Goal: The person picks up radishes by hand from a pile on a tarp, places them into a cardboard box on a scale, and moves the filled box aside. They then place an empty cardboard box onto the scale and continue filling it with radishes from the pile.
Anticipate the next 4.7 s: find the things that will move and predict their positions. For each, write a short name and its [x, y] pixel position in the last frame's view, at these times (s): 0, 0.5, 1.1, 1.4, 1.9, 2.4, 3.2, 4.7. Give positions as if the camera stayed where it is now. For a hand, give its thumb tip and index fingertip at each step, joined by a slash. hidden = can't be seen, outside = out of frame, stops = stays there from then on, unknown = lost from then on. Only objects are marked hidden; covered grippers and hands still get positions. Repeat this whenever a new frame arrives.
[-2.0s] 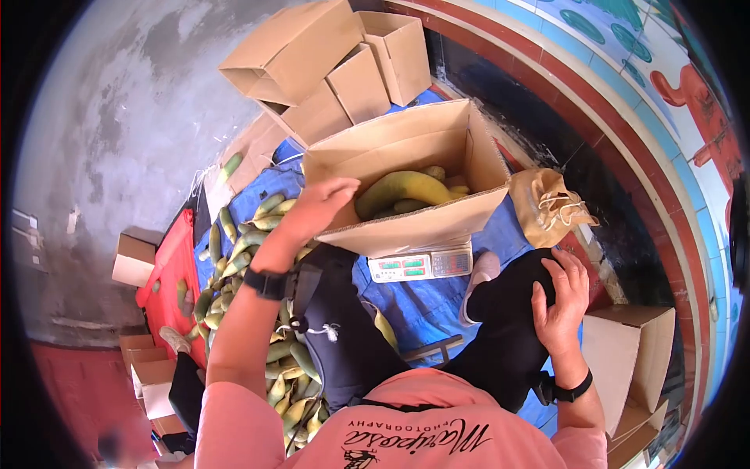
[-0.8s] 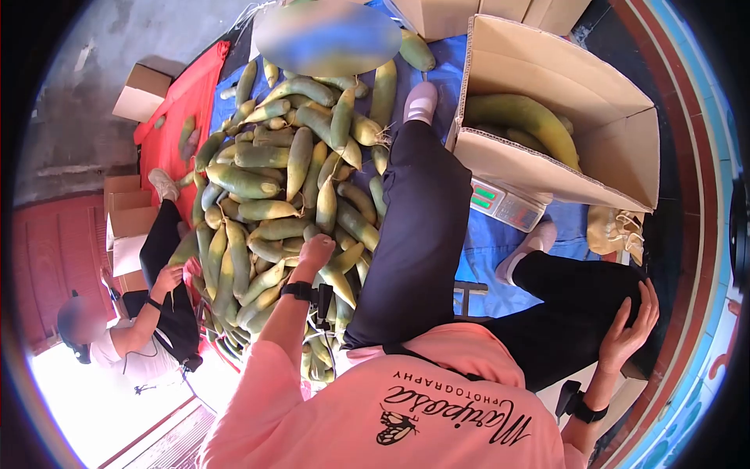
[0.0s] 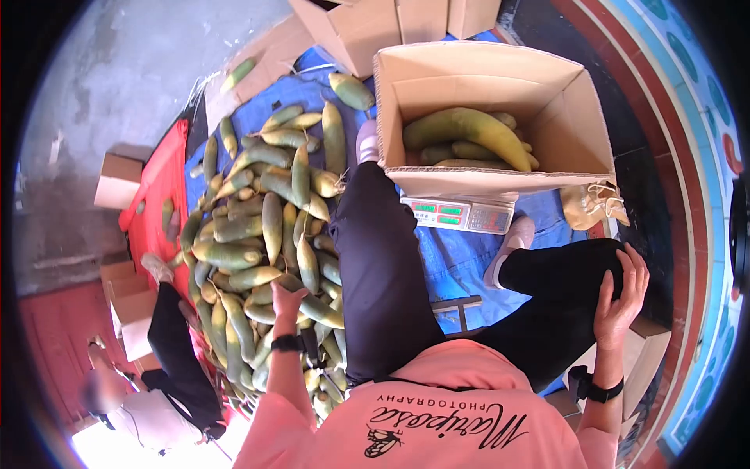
long yellow-green radish with a thin root: [289, 284] [300, 115] [481, 138] [444, 123] stops
left hand: [305, 289]/[279, 277] [176, 145]/[192, 130] [468, 109]/[451, 105] [452, 123]/[448, 116] [281, 219]/[291, 214] [329, 270]/[334, 265] [362, 253]/[368, 251] [354, 265]/[363, 264]

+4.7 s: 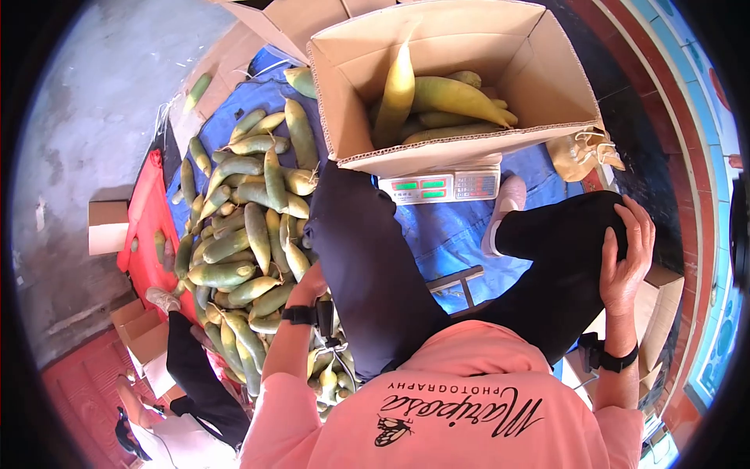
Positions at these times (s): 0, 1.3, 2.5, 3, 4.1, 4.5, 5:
large thick green radish: hidden [236, 283] hidden hidden hidden hidden [261, 296]
left hand: [341, 261]/[351, 258] [189, 321]/[190, 313] [227, 208]/[224, 187] [416, 29]/[415, 36] [529, 60]/[516, 58] [226, 192]/[239, 180] [277, 306]/[271, 303]
right hand: [616, 229]/[621, 207] [618, 233]/[623, 210] [618, 235]/[625, 215] [622, 241]/[634, 218] [625, 242]/[636, 221] [624, 239]/[632, 217] [617, 231]/[622, 209]

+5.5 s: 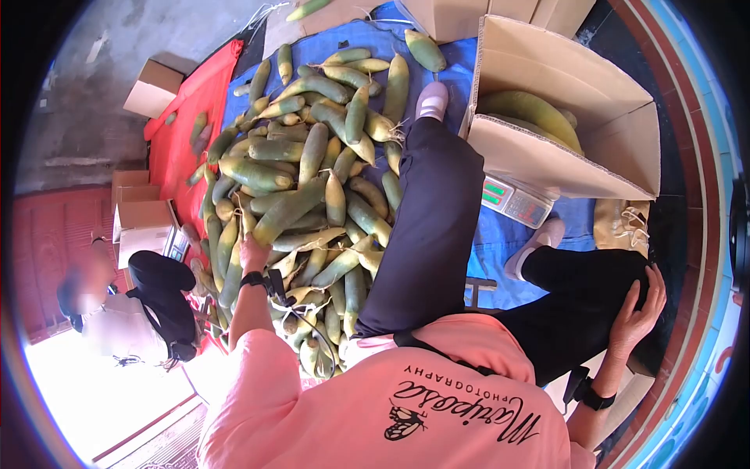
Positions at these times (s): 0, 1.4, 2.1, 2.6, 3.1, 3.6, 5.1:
large thick green radish: [289, 211] [581, 138] [565, 132] stops
left hand: [271, 247]/[251, 231] [559, 128]/[546, 107] [495, 98]/[499, 85] [342, 191]/[347, 193] [357, 237]/[355, 234] [435, 110]/[439, 91] [480, 131]/[484, 104]

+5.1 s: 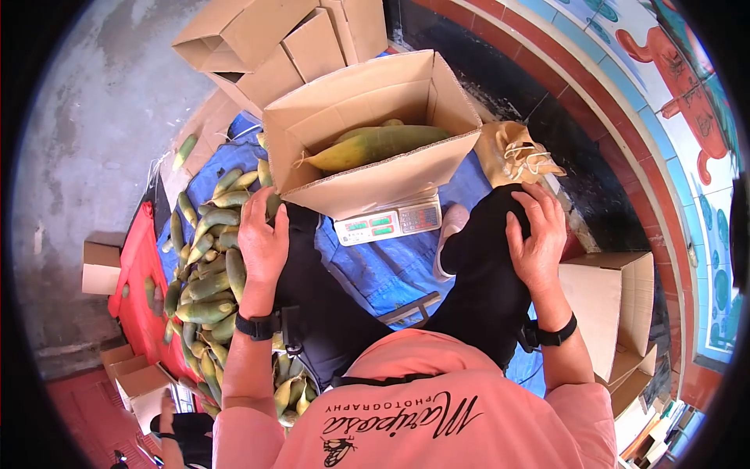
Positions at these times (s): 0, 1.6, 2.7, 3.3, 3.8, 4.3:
empty open cardboard box: [609, 307] [609, 307] [609, 307] [609, 307] [617, 314] [615, 330]
right hand: [515, 217]/[520, 197] [519, 215]/[521, 195] [520, 222]/[531, 197] [475, 329]/[505, 288] [604, 331]/[623, 323] [594, 355]/[596, 360]

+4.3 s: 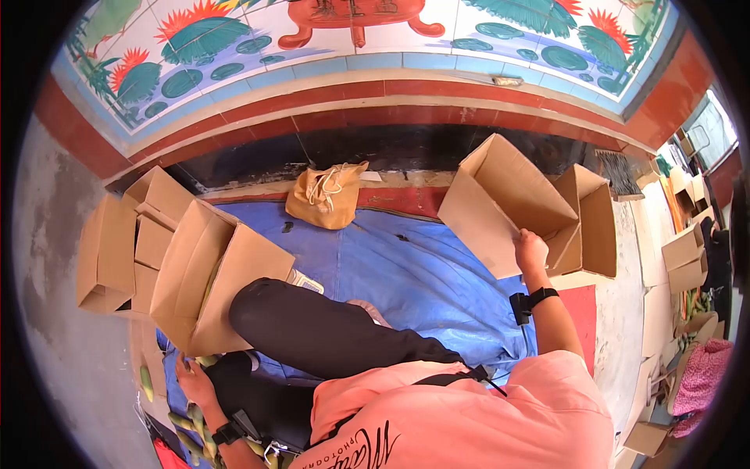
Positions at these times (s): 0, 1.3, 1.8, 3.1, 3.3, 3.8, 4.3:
open cardboard box of radishes: [214, 277] [214, 277] [214, 277] [211, 279] [216, 274] [350, 223] [505, 250]
empty open cardboard box: [507, 205] [535, 235] [551, 231] [579, 216] stops
left hand: [189, 362]/[180, 352] [189, 363]/[180, 354] [190, 365]/[180, 355] [180, 338]/[186, 348] [181, 337]/[188, 343] [270, 248]/[258, 256] [360, 218]/[354, 230]
right hand: [515, 240]/[522, 240] [541, 245]/[543, 249] [572, 245]/[573, 246] [225, 216]/[229, 214] [239, 208]/[240, 208] [436, 209]/[442, 206] [558, 283]/[565, 288]

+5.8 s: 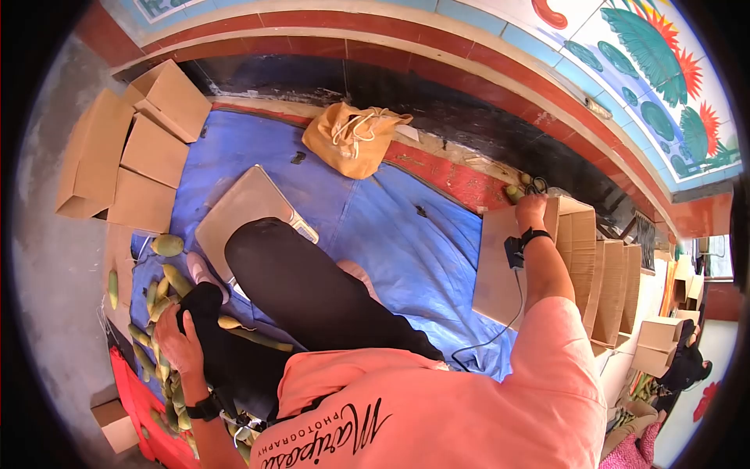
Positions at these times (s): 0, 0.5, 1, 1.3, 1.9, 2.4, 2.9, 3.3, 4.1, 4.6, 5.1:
empty open cardboard box: [606, 291] [606, 291] [606, 291] [610, 300] [678, 179] [170, 149] [168, 233] [181, 222] [193, 216] stops
left hand: [184, 313]/[174, 306] [196, 281]/[188, 277] [192, 285]/[185, 285] [185, 280]/[180, 278] [175, 283]/[175, 281] [130, 323]/[130, 309] [118, 322]/[111, 306] [131, 298]/[122, 285] [133, 305]/[125, 296] [168, 387]/[170, 387] [233, 382]/[219, 382]
right hand: [519, 203]/[522, 204] [614, 257]/[623, 248] [579, 317]/[574, 318] [582, 325]/[586, 325] [722, 289]/[732, 265] [230, 152]/[222, 128] [218, 214]/[214, 207] [230, 204]/[223, 200] [290, 193]/[278, 174] [288, 201]/[283, 189] [286, 202]/[281, 190]

